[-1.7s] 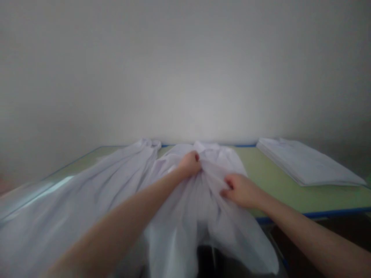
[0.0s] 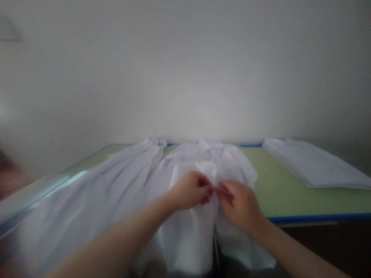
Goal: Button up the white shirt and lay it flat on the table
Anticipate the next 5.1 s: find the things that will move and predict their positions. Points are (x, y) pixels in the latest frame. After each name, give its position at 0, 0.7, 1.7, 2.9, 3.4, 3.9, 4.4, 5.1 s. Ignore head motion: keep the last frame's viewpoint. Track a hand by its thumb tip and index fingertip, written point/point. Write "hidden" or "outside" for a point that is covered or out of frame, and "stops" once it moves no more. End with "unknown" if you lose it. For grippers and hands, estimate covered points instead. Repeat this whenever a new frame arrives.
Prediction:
white button-up shirt: (206, 204) (207, 203) (208, 203) (207, 203) (208, 202) (208, 200) (208, 202) (229, 192)
left hand: (212, 190)/(211, 196) (215, 192)/(214, 199) (218, 195)/(216, 199) (215, 193)/(215, 200) (218, 196)/(214, 201) (194, 226)/(186, 233) (237, 206)/(238, 202) (271, 139)/(267, 141)
right hand: (220, 191)/(218, 191) (220, 198)/(215, 197) (222, 197)/(218, 196) (219, 199)/(215, 197) (219, 198)/(221, 200) (246, 220)/(257, 223) (256, 185)/(252, 186) (350, 226)/(317, 213)

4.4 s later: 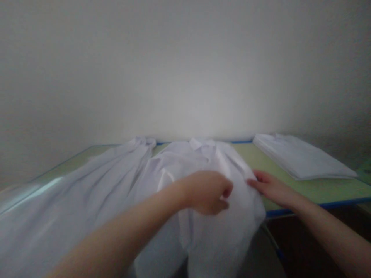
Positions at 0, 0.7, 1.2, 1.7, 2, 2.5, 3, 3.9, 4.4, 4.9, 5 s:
white button-up shirt: (200, 202) (220, 190) (205, 189) (207, 194) (200, 195) (201, 188) stops
left hand: (228, 206)/(228, 202) (261, 135)/(257, 137) (302, 177)/(300, 165) unknown
right hand: (247, 182)/(243, 182) (334, 217)/(304, 206) unknown

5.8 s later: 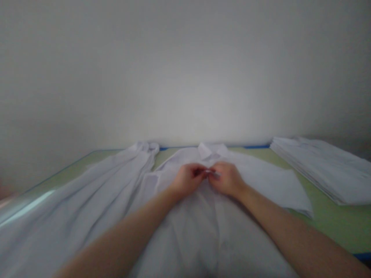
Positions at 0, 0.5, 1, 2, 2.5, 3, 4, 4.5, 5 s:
white button-up shirt: (212, 210) (212, 210) (212, 211) (212, 212) (212, 212) (213, 213) (207, 231) (221, 219) (217, 206)
left hand: (208, 174)/(209, 172) (206, 173)/(209, 174) (206, 174)/(209, 174) (208, 179)/(209, 181) (209, 175)/(211, 175) (200, 187)/(203, 181) (102, 174)/(122, 162) (207, 155)/(207, 131) unknown
right hand: (210, 176)/(209, 175) (209, 173)/(207, 174) (210, 173)/(213, 178) (211, 175)/(213, 177) (212, 173)/(213, 175) (208, 183)/(206, 180) (209, 188)/(207, 185) (236, 151)/(209, 158) (221, 167)/(218, 151)

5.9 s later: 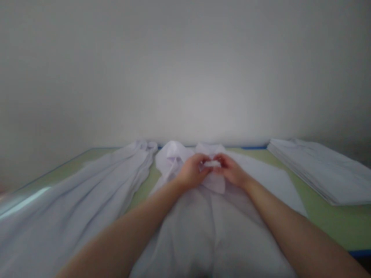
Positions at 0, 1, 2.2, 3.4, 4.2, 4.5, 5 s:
left hand: (212, 169)/(211, 163) (212, 172)/(211, 173) (210, 171)/(208, 175) (208, 169)/(211, 162) (210, 167)/(212, 167) (212, 168)/(213, 165) (213, 168)/(215, 165)
right hand: (214, 170)/(213, 162) (214, 165)/(218, 171) (212, 169)/(211, 170) (209, 171)/(211, 171) (211, 167)/(214, 171) stops

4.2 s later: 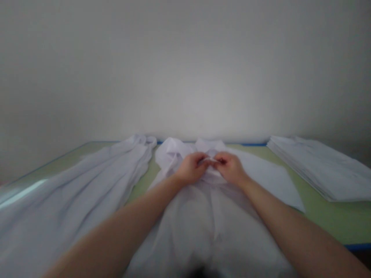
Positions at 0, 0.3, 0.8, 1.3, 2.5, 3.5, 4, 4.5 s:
left hand: (210, 162)/(212, 162) (212, 163)/(213, 160) (213, 163)/(214, 160) (211, 160)/(213, 159) (215, 172)/(216, 156) (69, 101)/(75, 120) (62, 135)/(34, 142) (179, 141)/(172, 141)
right hand: (211, 162)/(214, 166) (214, 161)/(213, 162) (217, 163)/(213, 163) (219, 164)/(213, 164) (220, 159)/(219, 145) (204, 177)/(205, 176) unknown

